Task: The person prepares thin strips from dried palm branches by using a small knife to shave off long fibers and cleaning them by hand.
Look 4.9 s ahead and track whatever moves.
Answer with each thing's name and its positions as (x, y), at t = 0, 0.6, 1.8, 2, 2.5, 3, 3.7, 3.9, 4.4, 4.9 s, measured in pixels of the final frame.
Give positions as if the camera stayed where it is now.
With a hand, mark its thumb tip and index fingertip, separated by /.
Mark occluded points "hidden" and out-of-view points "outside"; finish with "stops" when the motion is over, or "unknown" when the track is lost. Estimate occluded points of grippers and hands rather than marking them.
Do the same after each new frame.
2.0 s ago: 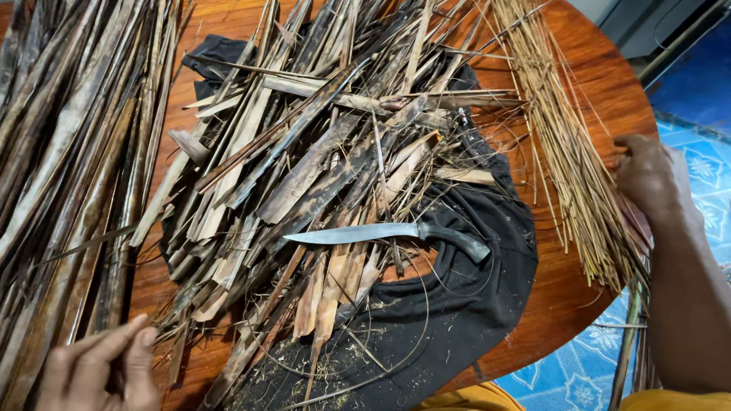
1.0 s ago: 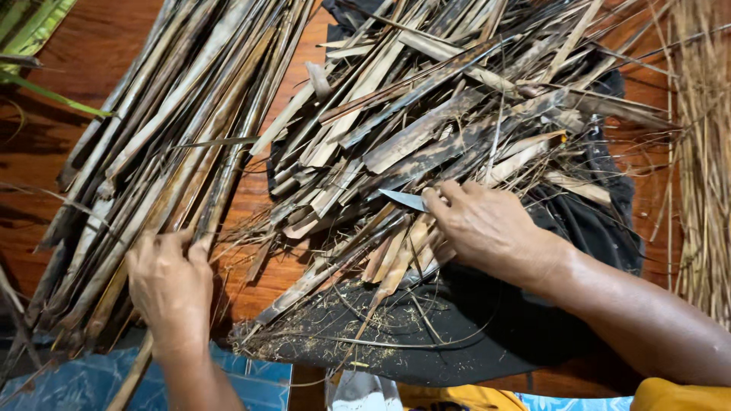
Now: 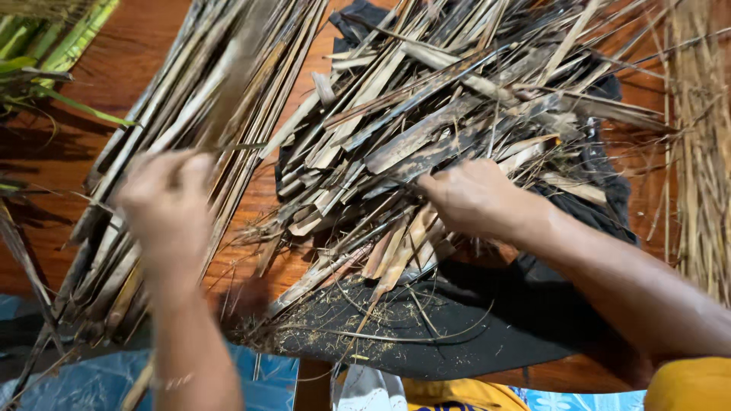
small knife with dark handle: (420, 191) (452, 136) (421, 148) (407, 150) (407, 159) (413, 175) (418, 154) (414, 158) (407, 149) (438, 123)
dried brown palm leaf: (232, 82) (402, 47) (480, 51) (485, 51) (491, 54) (489, 56) (472, 54) (478, 56) (466, 58) (472, 51)
left hand: (199, 161)/(198, 155) (361, 113)/(370, 112) (391, 130)/(383, 111) (381, 133)/(380, 132) (378, 144)/(387, 143) (375, 157)/(384, 160) (388, 146)/(400, 146) (382, 142)/(394, 143) (383, 148)/(394, 147) (378, 144)/(386, 139)
right hand: (444, 187)/(443, 196) (449, 104)/(442, 104) (423, 148)/(413, 118) (406, 154)/(396, 132) (410, 166)/(393, 141) (418, 179)/(386, 141) (418, 148)/(409, 134) (416, 158)/(394, 129) (410, 156)/(398, 129) (446, 129)/(434, 108)

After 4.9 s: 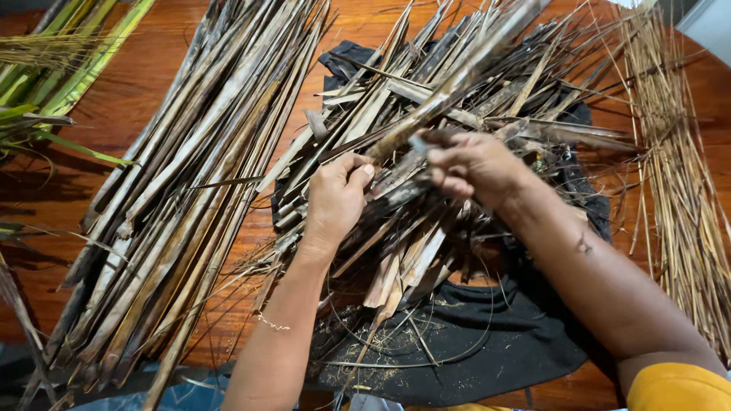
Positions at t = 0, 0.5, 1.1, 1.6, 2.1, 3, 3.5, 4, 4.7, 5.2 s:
small knife with dark handle: (427, 152) (406, 164) (470, 170) (404, 182) (401, 177) (397, 183) (398, 183) (430, 128) (423, 170) (414, 223)
dried brown palm leaf: (453, 87) (473, 91) (470, 96) (430, 78) (464, 80) (428, 85) (442, 88) (429, 88) (400, 73) (412, 132)
left hand: (371, 173)/(379, 168) (379, 178)/(388, 176) (376, 185)/(379, 173) (366, 160)/(368, 145) (372, 165)/(379, 165) (374, 178)/(387, 176) (378, 179)/(388, 175) (375, 184)/(381, 188) (357, 159)/(368, 152) (345, 256)/(360, 249)
right hand: (435, 157)/(422, 138) (412, 164)/(403, 150) (452, 130)/(444, 123) (401, 182)/(380, 156) (400, 178)/(384, 152) (404, 188)/(382, 163) (407, 182)/(384, 163) (440, 138)/(425, 126) (435, 186)/(412, 152) (426, 242)/(389, 205)

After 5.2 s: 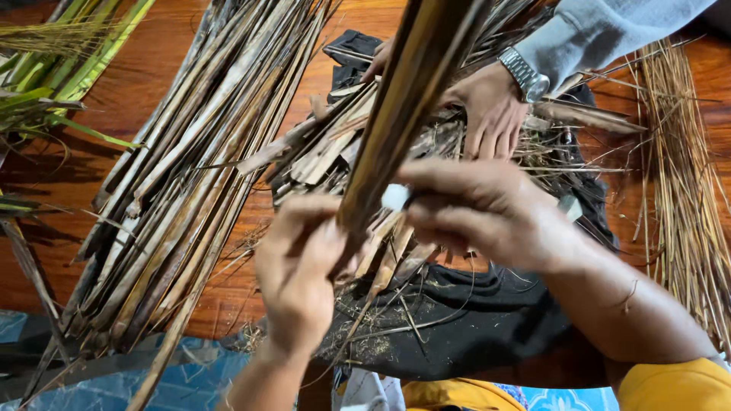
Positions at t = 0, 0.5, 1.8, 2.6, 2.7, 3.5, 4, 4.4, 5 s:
small knife with dark handle: (402, 199) (373, 226) (381, 220) (315, 215) (292, 192) (309, 139) (328, 120) (469, 143) (433, 187)
dried brown palm leaf: (400, 108) (328, 111) (386, 104) (308, 118) (308, 114) (328, 162) (343, 152) (391, 134) (381, 125)
black shirt used as work cloth: (474, 285) (474, 285) (474, 285) (474, 285) (474, 285) (439, 217) (440, 179) (432, 165) (432, 165)
left hand: (333, 229)/(348, 223) (307, 234)/(309, 219) (351, 220)/(360, 220) (306, 223)/(308, 218) (306, 224)/(312, 220) (294, 327)/(296, 307) (264, 209)/(276, 196) (369, 350)/(354, 329) (395, 168)/(388, 158)
right hand: (413, 217)/(378, 182) (381, 239)/(337, 203) (392, 219)/(350, 194) (325, 218)/(287, 202) (321, 198)/(285, 181) (335, 154)/(325, 152) (350, 137)/(347, 137) (399, 84)/(405, 96) (388, 142)/(387, 135)

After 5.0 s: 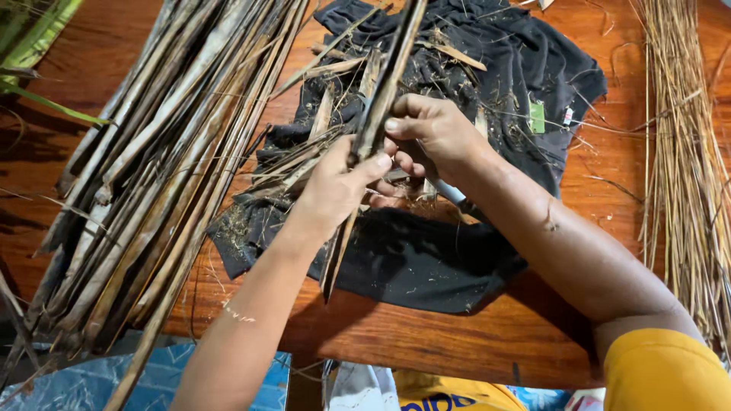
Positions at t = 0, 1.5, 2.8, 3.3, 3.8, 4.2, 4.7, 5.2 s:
small knife with dark handle: (434, 178) (459, 141) (563, 113) (497, 103) (454, 112) (522, 94) (501, 83) (449, 125)
dried brown palm leaf: (379, 108) (420, 74) (336, 85) (379, 91) (404, 88) (418, 77) (419, 64) (427, 63)
left hand: (395, 159)/(386, 146) (388, 142)/(325, 77) (223, 125)/(222, 106) (327, 117)/(323, 109) (368, 126)/(362, 106) (367, 125)/(345, 93) (369, 136)/(374, 135) (386, 145)/(388, 137)
right hand: (387, 127)/(385, 119) (441, 80)/(443, 70) (581, 39)/(590, 33) (476, 56)/(464, 54) (438, 85)/(427, 81) (521, 21)/(517, 17) (484, 51)/(468, 25) (429, 95)/(404, 84)

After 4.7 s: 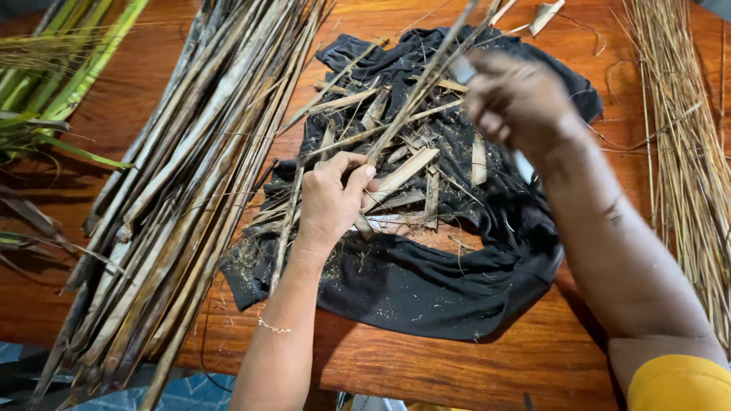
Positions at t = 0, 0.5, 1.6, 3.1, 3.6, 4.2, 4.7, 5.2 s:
small knife with dark handle: (491, 114) (443, 156) (404, 158) (443, 149) (398, 164) (476, 127) (422, 156) (450, 148)
dried brown palm leaf: (411, 100) (418, 100) (414, 87) (409, 88) (432, 89) (426, 97) (433, 98) (433, 94)
left hand: (368, 170)/(373, 168) (384, 178)/(386, 169) (370, 159)/(368, 158) (372, 164)/(374, 167) (371, 171)/(373, 165) (368, 169)/(372, 167) (372, 171)/(375, 173) (376, 175)/(380, 182)
right hand: (472, 86)/(455, 63) (422, 129)/(398, 120) (398, 150)/(384, 132) (424, 122)/(408, 102) (396, 164)/(377, 151) (457, 91)/(455, 71) (415, 145)/(403, 139) (430, 128)/(427, 122)

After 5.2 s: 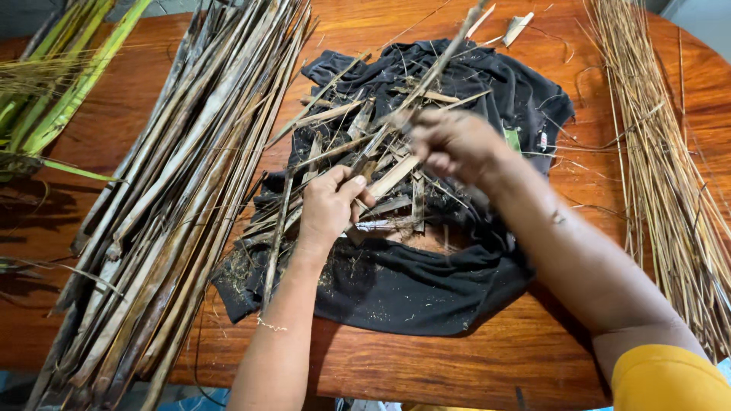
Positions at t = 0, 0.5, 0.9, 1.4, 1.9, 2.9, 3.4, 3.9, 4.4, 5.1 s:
small knife with dark handle: (432, 151) (471, 136) (393, 172) (403, 157) (484, 118) (398, 153) (397, 175) (462, 142) (395, 179) (389, 175)
dried brown palm leaf: (413, 100) (423, 98) (420, 102) (418, 95) (426, 106) (424, 110) (455, 107) (446, 93) (404, 106) (397, 111)
left hand: (363, 180)/(367, 186) (358, 183)/(360, 188) (356, 183)/(359, 187) (358, 178)/(360, 183) (362, 184)/(364, 190) (358, 177)/(358, 168) (352, 174)/(353, 169) (369, 184)/(362, 168) (349, 175)/(352, 171) (344, 171)/(348, 164)
right hand: (412, 133)/(409, 127) (453, 95)/(448, 96) (390, 164)/(376, 159) (403, 150)/(391, 140) (463, 89)/(463, 86) (403, 151)/(394, 144) (384, 164)/(374, 164) (444, 97)/(444, 110) (378, 166)/(368, 146) (377, 165)/(368, 149)

